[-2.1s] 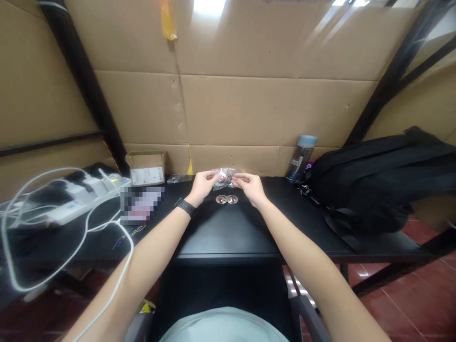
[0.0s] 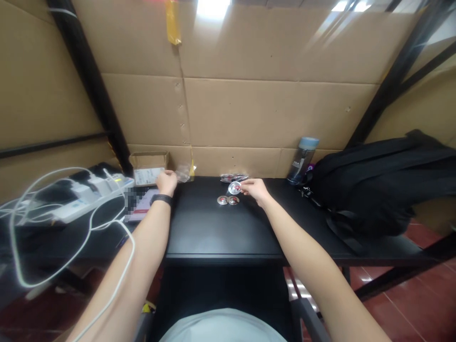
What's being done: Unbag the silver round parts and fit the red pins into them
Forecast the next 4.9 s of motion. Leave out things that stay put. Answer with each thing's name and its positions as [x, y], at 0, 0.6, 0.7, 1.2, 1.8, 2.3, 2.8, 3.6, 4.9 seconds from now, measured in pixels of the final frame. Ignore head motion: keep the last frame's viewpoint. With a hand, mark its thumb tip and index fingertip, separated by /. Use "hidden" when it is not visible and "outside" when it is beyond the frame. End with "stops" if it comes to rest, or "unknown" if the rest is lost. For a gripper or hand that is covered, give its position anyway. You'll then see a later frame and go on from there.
silver round part: [234, 188] [234, 186] [233, 192] [233, 201] stops
left hand: [181, 170]/[177, 167] [214, 182]/[217, 179] [219, 187]/[223, 184] [220, 192]/[225, 190] [226, 182]/[229, 180] [227, 178]/[225, 179] [225, 178]/[226, 179] [227, 188]/[220, 178] [231, 188]/[227, 181]
right hand: [238, 188]/[239, 186] [237, 187]/[235, 184] [235, 192]/[233, 188] [248, 190]/[239, 188] [234, 184]/[232, 179] [229, 192]/[231, 177] [232, 189]/[230, 177] [237, 188]/[234, 176] [231, 188]/[231, 190]

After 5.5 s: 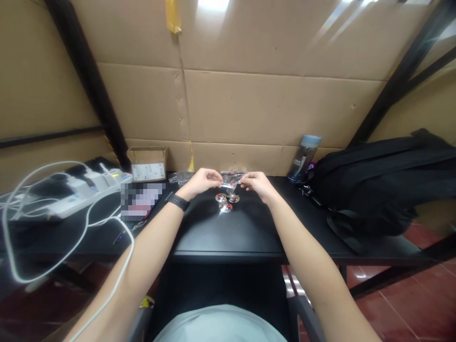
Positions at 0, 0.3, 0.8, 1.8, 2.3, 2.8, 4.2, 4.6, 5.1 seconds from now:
clear plastic bag: [230, 182] [232, 182] [232, 185] [229, 181] [229, 181] [220, 171] [181, 169] [183, 174] [182, 174]
silver round part: [229, 185] [233, 183] [240, 188] [229, 187] [227, 192] [221, 200] stops
left hand: [222, 185]/[223, 183] [216, 185]/[227, 186] [213, 181]/[221, 187] [234, 184]/[233, 181] [232, 182]/[230, 182] [215, 173]/[215, 169] [178, 168]/[168, 164] [179, 170]/[167, 167] [196, 170]/[195, 161]
right hand: [239, 181]/[240, 183] [245, 183]/[244, 183] [247, 181]/[241, 183] [237, 175]/[235, 170] [237, 178]/[235, 177] [243, 174]/[243, 170] [242, 180]/[240, 176] [244, 180]/[242, 176] [239, 182]/[232, 179]

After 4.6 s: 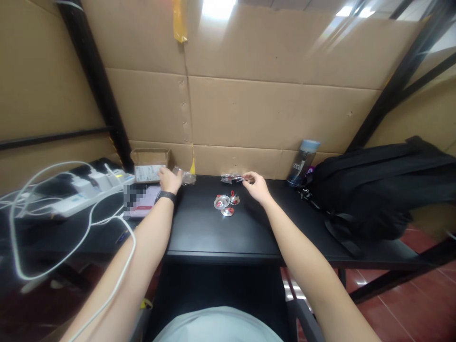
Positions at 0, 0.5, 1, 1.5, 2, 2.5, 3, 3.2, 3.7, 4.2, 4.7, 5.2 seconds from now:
clear plastic bag: hidden hidden [224, 169] [228, 177] [230, 180] [232, 180] [234, 179] [232, 180] [232, 181] [230, 182] [228, 179] [231, 178]
silver round part: hidden hidden [223, 167] [228, 177] [231, 182] [233, 180] stops
left hand: [181, 172]/[168, 168] [198, 172]/[197, 163] [217, 180]/[216, 170] [224, 173]/[225, 172] [226, 177]/[225, 179] [228, 177]/[228, 179] [227, 174]/[227, 179] [227, 175]/[226, 179] [226, 177]/[226, 181] [223, 180]/[223, 184] [228, 179]/[223, 188] [227, 181]/[224, 187]
right hand: [245, 182]/[242, 178] [239, 184]/[233, 181] [229, 174]/[225, 172] [232, 183]/[236, 176] [226, 187]/[227, 173] [228, 187]/[226, 172] [229, 187]/[228, 174] [230, 187]/[228, 175] [230, 186]/[228, 180] [230, 181]/[232, 182] [230, 177]/[233, 180] [235, 174]/[239, 177]

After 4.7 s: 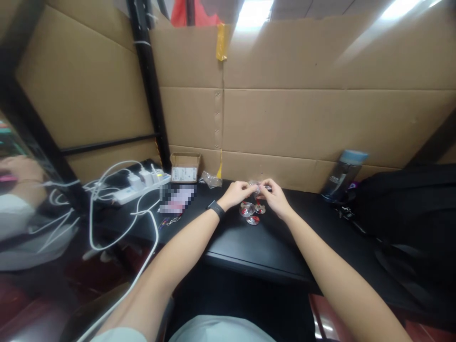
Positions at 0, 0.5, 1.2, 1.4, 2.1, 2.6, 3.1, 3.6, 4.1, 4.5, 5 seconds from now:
clear plastic bag: [256, 187] [258, 186] [258, 185] [258, 184] [260, 184] [261, 185] [259, 185] [258, 186] [260, 187] [258, 187] [265, 181]
silver round part: [257, 188] [260, 186] [260, 186] [260, 185] [264, 185] [263, 185] [261, 186] [260, 186] [260, 187] [258, 187] [245, 183]
left hand: [255, 186]/[249, 195] [254, 189]/[250, 194] [259, 195]/[254, 197] [257, 194]/[254, 197] [247, 187]/[242, 184] [249, 188]/[251, 186] [249, 187]/[252, 185] [251, 188]/[255, 185] [255, 189]/[255, 189] [252, 189]/[252, 188] [243, 184]/[241, 184]
right hand: [258, 185]/[261, 188] [263, 183]/[266, 185] [260, 185]/[267, 186] [258, 190]/[266, 186] [269, 191]/[271, 179] [266, 191]/[270, 179] [265, 191]/[267, 181] [264, 191]/[267, 182] [263, 191]/[266, 183] [262, 193]/[264, 184] [276, 184]/[281, 179]

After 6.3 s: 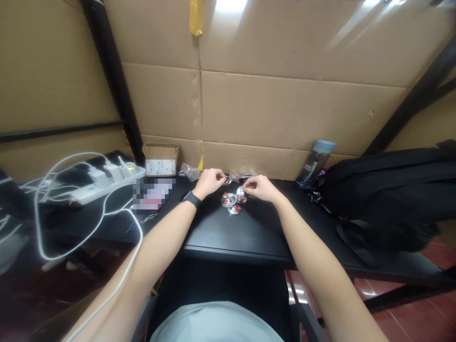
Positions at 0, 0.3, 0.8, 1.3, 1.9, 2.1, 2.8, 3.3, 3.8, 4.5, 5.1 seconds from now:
silver round part: [241, 193] [243, 202] [245, 203] [247, 204] [247, 204] [243, 202] hidden hidden hidden hidden hidden
silver round part: hidden hidden [229, 197] [234, 185] [234, 184] [231, 191] [231, 190] [230, 190] hidden hidden [220, 194]
clear plastic bag: hidden hidden hidden hidden hidden hidden [251, 189] [250, 183] [246, 177] stops
left hand: [228, 181]/[226, 182] [223, 190]/[225, 190] [222, 200]/[226, 192] [226, 193]/[233, 185] [232, 185]/[235, 184] [231, 189]/[237, 187] [229, 187]/[236, 184] [231, 188]/[237, 185] [239, 187]/[239, 172] [239, 184]/[239, 175] [237, 179]/[236, 177]
right hand: [244, 191]/[242, 191] [247, 203]/[245, 203] [233, 197]/[235, 198] [237, 184]/[237, 186] [239, 188]/[237, 186] [248, 199]/[245, 195] [251, 189]/[246, 186] [254, 190]/[253, 189] [253, 176]/[252, 177] [251, 180]/[256, 174] [253, 180]/[256, 173]

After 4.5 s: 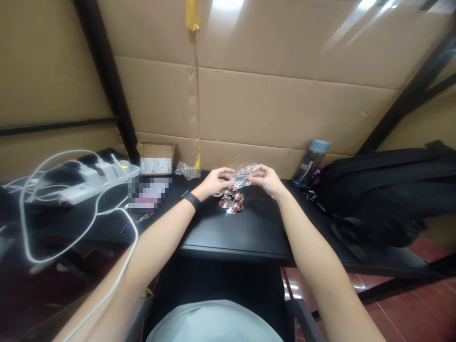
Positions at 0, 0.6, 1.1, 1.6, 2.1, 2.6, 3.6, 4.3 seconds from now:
clear plastic bag: [244, 176] [242, 176] [244, 166] [242, 165] [241, 162] [238, 166] [199, 174] [191, 173]
left hand: [236, 183]/[236, 174] [235, 178]/[234, 176] [232, 174]/[231, 172] [234, 175]/[230, 171] [230, 173]/[229, 168] [234, 176]/[234, 174] [200, 174]/[199, 168] [223, 173]/[222, 178]
right hand: [249, 179]/[253, 173] [250, 179]/[253, 172] [237, 180]/[241, 171] [240, 181]/[243, 174] [241, 178]/[244, 172] [239, 182]/[240, 176] [241, 181]/[236, 180] [228, 171]/[226, 172]

